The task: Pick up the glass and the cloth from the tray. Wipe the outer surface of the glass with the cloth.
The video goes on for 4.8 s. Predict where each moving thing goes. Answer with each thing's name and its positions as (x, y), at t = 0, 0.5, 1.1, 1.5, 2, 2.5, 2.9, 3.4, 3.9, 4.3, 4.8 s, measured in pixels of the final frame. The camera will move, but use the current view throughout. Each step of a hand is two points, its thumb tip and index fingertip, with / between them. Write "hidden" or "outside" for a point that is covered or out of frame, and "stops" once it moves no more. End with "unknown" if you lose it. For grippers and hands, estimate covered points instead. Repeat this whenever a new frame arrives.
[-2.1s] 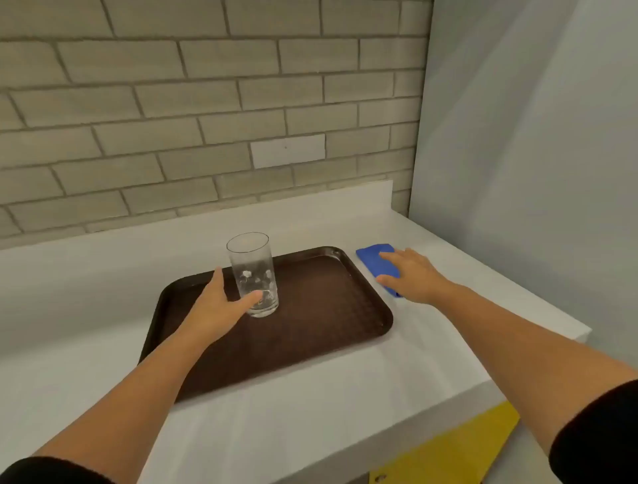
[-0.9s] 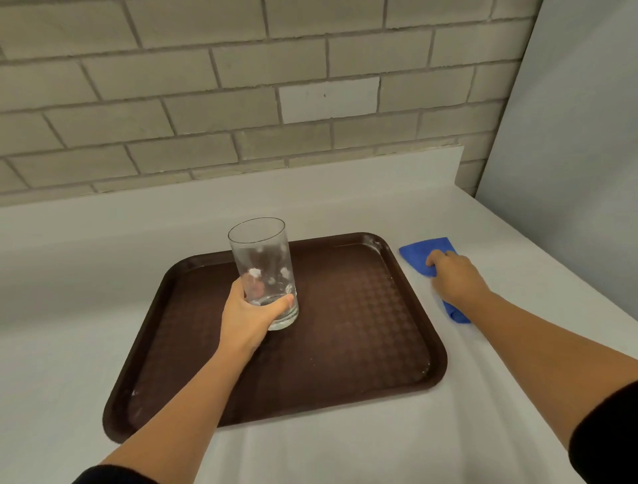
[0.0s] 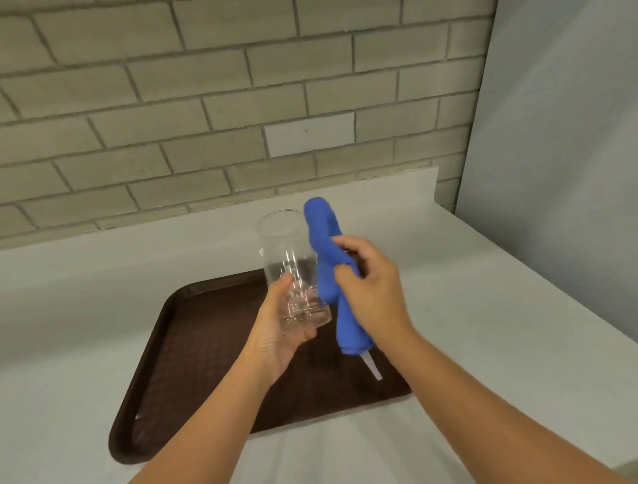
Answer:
clear drinking glass: (293, 270) (257, 265) (248, 250) (278, 237) (264, 215) (232, 223) (241, 204) (268, 231) (256, 260) (233, 262) (269, 260)
blue cloth: (335, 274) (282, 250) (271, 243) (291, 286) (285, 259) (240, 173) (270, 234) (300, 264) (271, 222) (244, 316) (298, 270)
left hand: (298, 272)/(317, 276) (266, 269)/(289, 277) (254, 257)/(281, 263) (291, 236)/(297, 255) (281, 245)/(250, 237) (260, 255)/(264, 243) (245, 241)/(271, 232) (276, 262)/(253, 252) (286, 298)/(284, 268) (252, 291)/(284, 277) (279, 315)/(290, 267)
right hand: (336, 266)/(322, 240) (278, 221)/(277, 195) (268, 216)/(271, 186) (310, 238)/(284, 243) (297, 217)/(292, 203) (239, 171)/(240, 118) (279, 196)/(279, 172) (308, 221)/(306, 194) (268, 213)/(270, 159) (247, 304)/(248, 240) (310, 227)/(287, 224)

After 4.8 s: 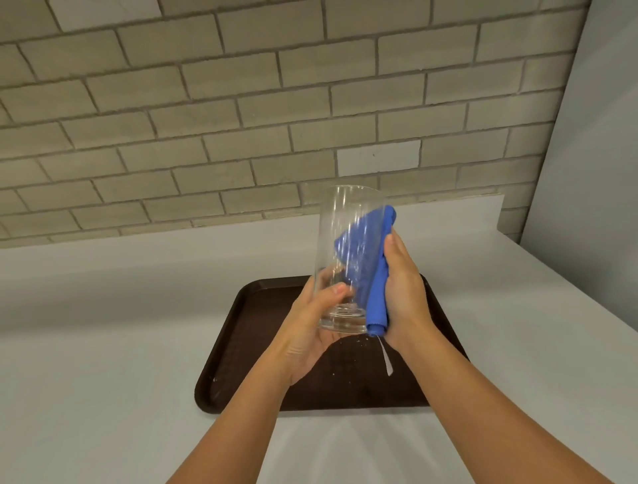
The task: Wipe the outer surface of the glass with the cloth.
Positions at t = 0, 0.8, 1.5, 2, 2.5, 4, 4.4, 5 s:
clear drinking glass: (348, 257) (347, 232) (314, 230) (330, 232) (302, 222) (286, 211) (289, 225) (295, 214)
blue cloth: (371, 267) (370, 258) (340, 230) (354, 244) (322, 244) (303, 232) (313, 259) (326, 228)
left hand: (357, 298)/(361, 267) (365, 252)/(330, 237) (311, 237)/(337, 243) (317, 235)/(309, 235) (325, 240)/(329, 240) (304, 237)/(328, 231) (288, 225)/(321, 231) (291, 210)/(325, 213)
right hand: (381, 236)/(359, 232) (375, 225)/(378, 208) (338, 203)/(338, 185) (360, 212)/(360, 198) (318, 229)/(322, 195) (292, 218)/(295, 177) (312, 234)/(319, 196) (326, 189)/(306, 196)

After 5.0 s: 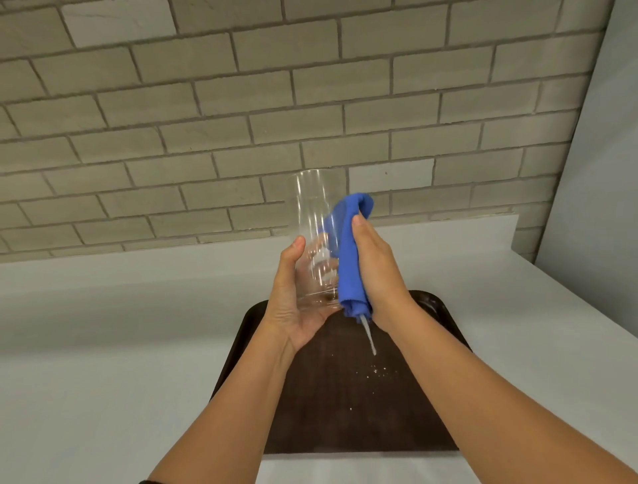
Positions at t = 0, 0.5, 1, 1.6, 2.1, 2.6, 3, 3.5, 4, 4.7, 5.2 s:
clear drinking glass: (317, 239) (346, 250) (309, 240) (335, 256) (316, 232) (291, 242) (312, 249) (321, 235) (321, 247) (293, 234) (315, 249)
blue cloth: (349, 254) (371, 281) (336, 250) (359, 291) (336, 285) (320, 242) (341, 295) (337, 285) (352, 252) (326, 240) (345, 244)
left hand: (314, 236)/(348, 238) (338, 243)/(327, 230) (333, 250)/(356, 253) (344, 239)/(350, 251) (349, 239)/(326, 247) (302, 236)/(338, 235) (310, 243)/(352, 255) (340, 237)/(323, 247) (330, 239)/(346, 239) (311, 228)/(342, 224) (333, 241)/(361, 238)
right hand: (350, 214)/(328, 220) (384, 239)/(375, 222) (331, 228)/(344, 183) (368, 249)/(356, 238) (345, 261)/(353, 220) (314, 211)/(309, 177) (327, 276)/(343, 226) (334, 266)/(356, 226) (345, 212)/(337, 201) (314, 213)/(320, 167) (334, 215)/(340, 172)

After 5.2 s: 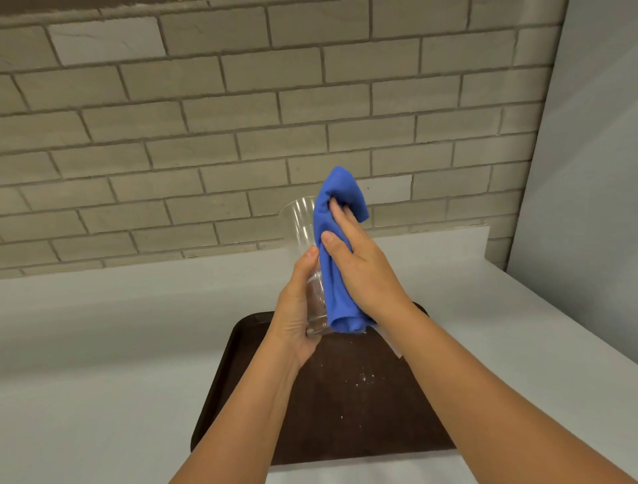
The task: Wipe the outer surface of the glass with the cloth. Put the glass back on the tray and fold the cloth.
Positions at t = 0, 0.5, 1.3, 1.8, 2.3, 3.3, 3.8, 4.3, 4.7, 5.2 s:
clear drinking glass: (307, 259) (302, 277) (321, 280) (337, 261) (313, 247) (333, 310) (337, 333) stops
blue cloth: (335, 254) (383, 350) (353, 295) (351, 319) (343, 271) (444, 323) (441, 326) (404, 322) (413, 299) (530, 339)
left hand: (324, 252)/(349, 249) (314, 268)/(310, 271) (337, 279)/(351, 285) (350, 254)/(315, 238) (344, 250)/(316, 242) (358, 316)/(319, 287) (361, 344)/(324, 315) (433, 276)/(410, 270) (419, 251)/(427, 258) (509, 296)/(514, 293)
right hand: (325, 228)/(329, 188) (388, 308)/(370, 308) (351, 259)/(351, 232) (360, 275)/(342, 273) (349, 230)/(345, 205) (472, 289)/(442, 293) (468, 290)/(436, 294) (400, 295)/(383, 292) (441, 270)/(443, 258) (549, 298)/(550, 287)

